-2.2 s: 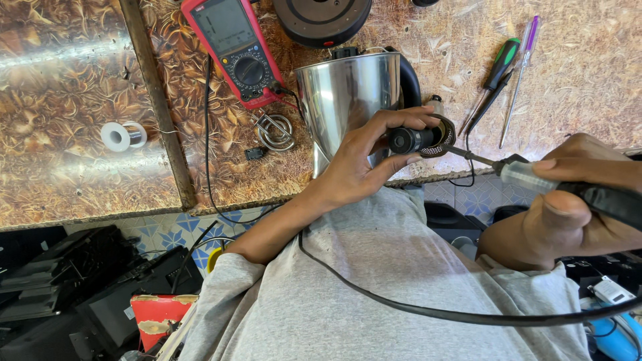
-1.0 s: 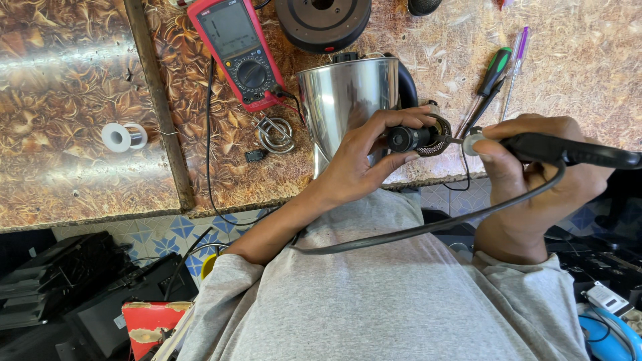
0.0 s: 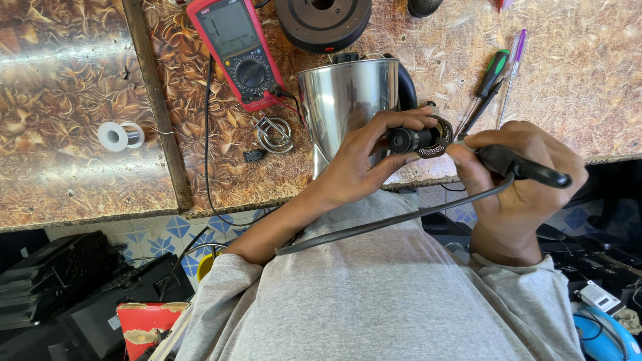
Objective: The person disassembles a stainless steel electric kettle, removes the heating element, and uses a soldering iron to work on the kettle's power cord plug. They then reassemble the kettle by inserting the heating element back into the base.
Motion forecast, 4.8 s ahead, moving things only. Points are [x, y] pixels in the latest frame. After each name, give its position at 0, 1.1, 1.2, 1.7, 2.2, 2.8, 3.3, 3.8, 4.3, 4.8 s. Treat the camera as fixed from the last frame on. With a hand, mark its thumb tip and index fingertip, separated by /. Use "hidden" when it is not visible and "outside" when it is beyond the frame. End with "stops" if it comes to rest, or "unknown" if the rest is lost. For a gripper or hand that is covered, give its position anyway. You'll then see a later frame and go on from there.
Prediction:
soldering iron: [492, 156] [483, 111] [467, 106] [478, 122] [452, 100] [461, 94] [514, 132] [482, 203] [465, 189] [468, 192]
black microphone capsule: [408, 140] [397, 137] [396, 138] [397, 136] [374, 126] [369, 116] [366, 113] stops
black microphone body: [433, 131] [435, 129] [429, 131] [444, 123] [481, 73] [481, 73] [473, 74] stops
left hand: [416, 155]/[422, 128] [406, 154]/[404, 126] [405, 154]/[403, 124] [399, 142]/[401, 117] [356, 102]/[392, 119] [350, 99]/[394, 97] [347, 99]/[391, 90] [339, 97]/[383, 91] [341, 100]/[382, 94] [344, 100]/[386, 93]
right hand: [446, 148]/[474, 139] [478, 135]/[492, 123] [457, 133]/[466, 120] [420, 150]/[471, 138] [425, 112]/[440, 107] [430, 112]/[449, 101] [480, 196]/[506, 150] [503, 230]/[499, 211] [492, 209]/[488, 192] [496, 215]/[492, 196]

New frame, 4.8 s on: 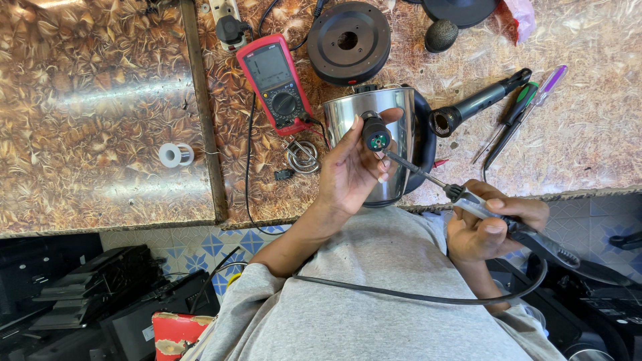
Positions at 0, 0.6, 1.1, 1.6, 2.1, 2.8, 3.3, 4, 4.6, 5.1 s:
soldering iron: [475, 205] [479, 203] [482, 203] [481, 200] [479, 200] [479, 197] [496, 192] [496, 187] [469, 180] [383, 110]
black microphone capsule: [375, 134] [378, 136] [381, 137] [381, 139] [382, 138] [383, 138] [330, 95] [250, 92] [227, 116] [225, 112]
left hand: [359, 122]/[397, 116] [364, 122]/[402, 118] [365, 122]/[403, 121] [368, 124]/[401, 124] [368, 124]/[404, 122] [369, 123]/[406, 121] [309, 90]/[341, 76] [232, 92]/[242, 79] [236, 118]/[223, 112] [287, 104]/[287, 93]
right hand: [500, 225]/[500, 210] [506, 224]/[505, 206] [512, 223]/[508, 208] [510, 218]/[506, 204] [505, 212]/[504, 202] [504, 209]/[503, 199] [525, 205]/[517, 196] [523, 198]/[521, 194] [491, 192]/[492, 183] [372, 139]/[374, 124]

